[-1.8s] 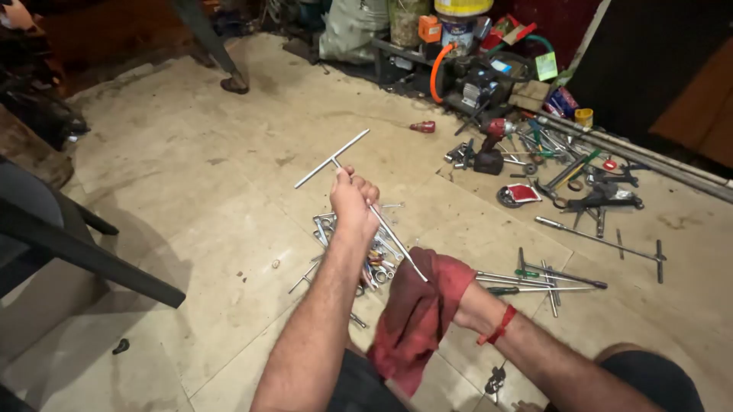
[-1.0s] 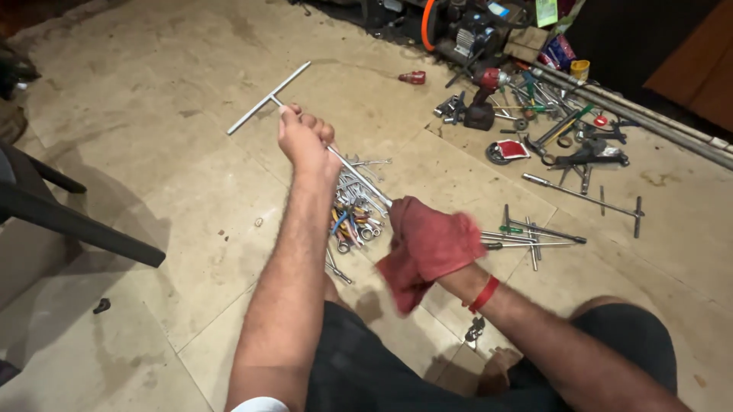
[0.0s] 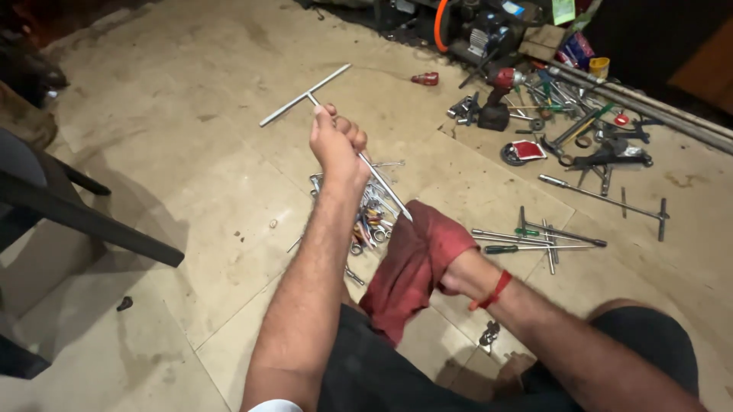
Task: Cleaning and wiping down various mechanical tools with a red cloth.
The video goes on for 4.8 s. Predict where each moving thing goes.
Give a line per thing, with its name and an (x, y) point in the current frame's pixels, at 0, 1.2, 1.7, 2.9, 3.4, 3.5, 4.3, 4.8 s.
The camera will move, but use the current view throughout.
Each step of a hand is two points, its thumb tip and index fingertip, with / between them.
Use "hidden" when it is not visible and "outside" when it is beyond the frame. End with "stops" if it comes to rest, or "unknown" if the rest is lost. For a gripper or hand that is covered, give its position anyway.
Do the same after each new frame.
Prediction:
red cloth: (415, 261) (440, 251) (434, 246) (442, 245) (451, 241) (448, 243) (446, 246) (450, 239)
slim silver T-handle socket wrench: (355, 149) (354, 159) (350, 162) (342, 162) (347, 165) (352, 162) (375, 158) (407, 185)
left hand: (314, 110)/(331, 114) (308, 125)/(320, 127) (303, 127)/(313, 128) (299, 138)/(304, 139) (303, 139)/(309, 138) (305, 132)/(317, 131) (344, 115)/(362, 124) (374, 119)/(389, 129)
right hand: (411, 221)/(409, 224) (421, 219)/(423, 224) (421, 230)/(420, 220) (418, 243)/(424, 203) (415, 239)/(424, 213) (409, 249)/(428, 226) (420, 258)/(432, 245) (423, 251)/(419, 230)

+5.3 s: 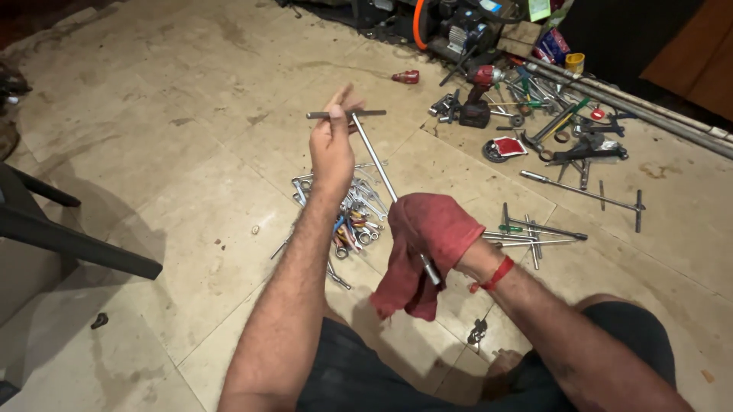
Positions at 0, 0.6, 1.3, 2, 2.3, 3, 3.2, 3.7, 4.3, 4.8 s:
red cloth: (426, 243) (441, 206) (457, 196) (465, 195) (465, 196) (423, 212) (449, 187) (439, 218) (448, 204) (456, 202)
slim silver T-handle socket wrench: (387, 183) (431, 240) (428, 204) (408, 159) (393, 180) (334, 134) (347, 132) (351, 127) (350, 134) (387, 162)
left hand: (333, 106)/(344, 88) (420, 151)/(428, 147) (421, 174)/(426, 206) (383, 175)/(381, 169) (407, 180)/(410, 170) (333, 129)/(354, 119) (344, 127)/(366, 130) (342, 120)/(365, 126) (341, 121)/(368, 128) (392, 144)/(385, 146)
right hand: (402, 245)/(399, 223) (420, 184)/(425, 185) (455, 166)/(457, 172) (463, 136)/(448, 143) (454, 161)/(449, 160) (407, 174)/(410, 174) (415, 169)/(431, 167) (422, 178)/(426, 178) (418, 196)/(427, 187) (431, 177)/(433, 179)

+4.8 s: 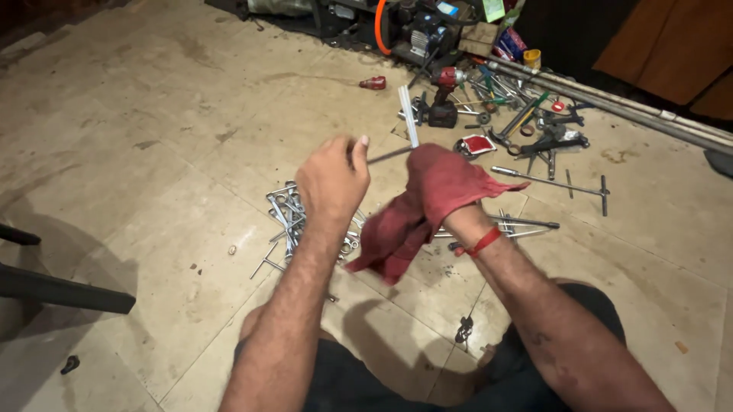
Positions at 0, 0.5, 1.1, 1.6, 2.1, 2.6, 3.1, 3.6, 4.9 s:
red cloth: (433, 199) (430, 203) (437, 198) (420, 215) (431, 216) (449, 250) (481, 243) (507, 215) (555, 175)
slim silver T-handle socket wrench: (361, 164) (372, 175) (341, 190) (359, 208) (383, 197) (319, 247) (313, 242) (326, 262) (326, 262)
thick silver T-handle socket wrench: (485, 233) (485, 233) (485, 233) (485, 233) (485, 233) (485, 233) (485, 233) (485, 233) (473, 182)
left hand: (365, 145)/(358, 148) (397, 166)/(398, 154) (374, 158)/(379, 155) (369, 167)/(376, 161) (353, 155)/(357, 157) (318, 218)/(312, 214) (304, 244)/(304, 243) (335, 244)/(329, 243) (431, 246)/(428, 246)
right hand: (407, 176)/(409, 178) (416, 153)/(409, 166) (401, 206)/(409, 183) (402, 187)/(410, 182) (408, 193)/(416, 196) (416, 250)/(416, 275) (447, 281)/(437, 264) (457, 213)/(454, 229) (511, 177)/(509, 183)

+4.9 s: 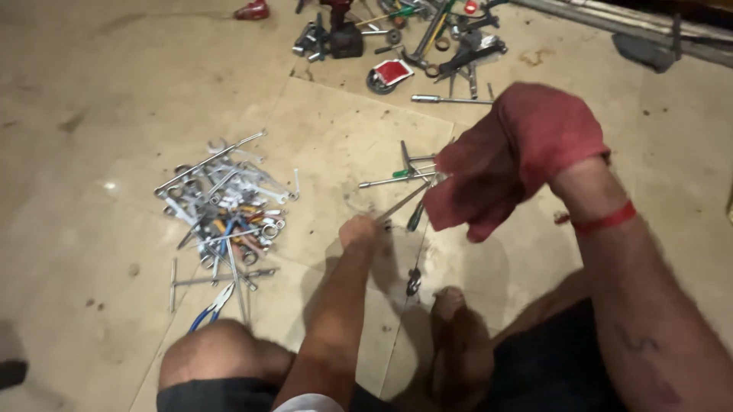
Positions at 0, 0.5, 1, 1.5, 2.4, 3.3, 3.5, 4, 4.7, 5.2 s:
red cloth: (515, 154) (445, 144) (402, 184) (423, 234) (399, 215) (369, 206) (366, 221) (357, 284) (374, 302) (362, 341)
thick silver T-handle socket wrench: (403, 201) (380, 276) (337, 290) (426, 325) outside outside outside (349, 406) (220, 362) (215, 330)
left hand: (371, 227)/(368, 226) (363, 167)/(355, 166) (314, 142)/(314, 128) (340, 231)/(316, 192) (321, 190)/(327, 186) (286, 184)/(291, 174) (282, 186)/(282, 185) (238, 161)/(244, 166) (117, 164)/(130, 167) (144, 162)/(177, 138)
right hand: (454, 169)/(452, 173) (463, 154)/(446, 124) (374, 162)/(374, 154) (363, 216)/(356, 223) (353, 195)/(348, 183) (328, 183)/(333, 177) (319, 244)/(309, 226) (320, 237)/(318, 235) (350, 288)/(342, 282) (317, 410)/(326, 406)

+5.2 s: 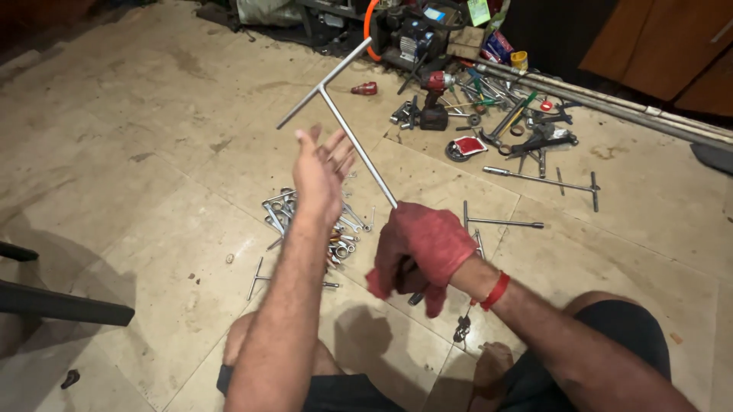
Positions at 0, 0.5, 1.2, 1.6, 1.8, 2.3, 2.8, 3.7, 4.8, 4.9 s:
red cloth: (421, 250) (404, 267) (409, 263) (393, 266) (404, 241) (382, 289) (395, 264) (380, 298) (425, 209) (438, 199)
thick silver T-handle socket wrench: (366, 160) (355, 178) (332, 172) (305, 167) (297, 166) (305, 169) (314, 177) (328, 191) (337, 193) (336, 191)
left hand: (299, 133)/(316, 128) (314, 124)/(323, 118) (284, 123)/(296, 114) (249, 129)/(261, 123) (241, 133)/(254, 129) (241, 125)/(259, 124) (250, 133)/(264, 127) (290, 124)/(298, 122) (383, 161)/(381, 150) (386, 162)/(384, 149)
right hand: (381, 288)/(387, 288) (390, 250)/(392, 246) (370, 241)/(386, 253) (358, 259)/(352, 262) (369, 228)/(366, 222) (384, 242)/(386, 228) (381, 251)/(380, 241) (361, 283)/(363, 262) (402, 196)/(404, 187) (400, 197)/(406, 188)

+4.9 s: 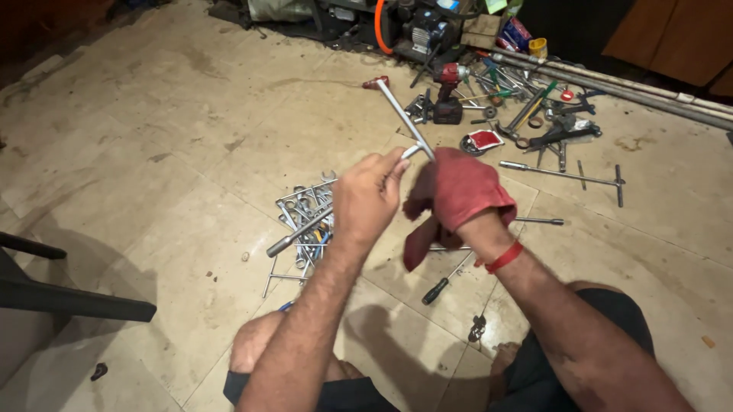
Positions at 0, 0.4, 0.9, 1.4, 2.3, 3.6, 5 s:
red cloth: (458, 199) (456, 215) (436, 221) (453, 210) (442, 211) (452, 207) (429, 230)
thick silver T-handle socket wrench: (353, 192) (350, 196) (355, 199) (358, 203) (348, 198) (354, 200) (339, 207)
left hand: (404, 162)/(402, 149) (399, 165)/(398, 151) (405, 176)/(406, 161) (408, 179)/(410, 168) (402, 175)/(402, 162) (409, 172)/(408, 159) (382, 175)/(392, 166)
right hand: (418, 197)/(424, 188) (427, 174)/(427, 169) (422, 176)/(416, 181) (421, 191)/(427, 183) (412, 213)/(423, 189) (430, 180)/(438, 174) (410, 218)/(416, 206)

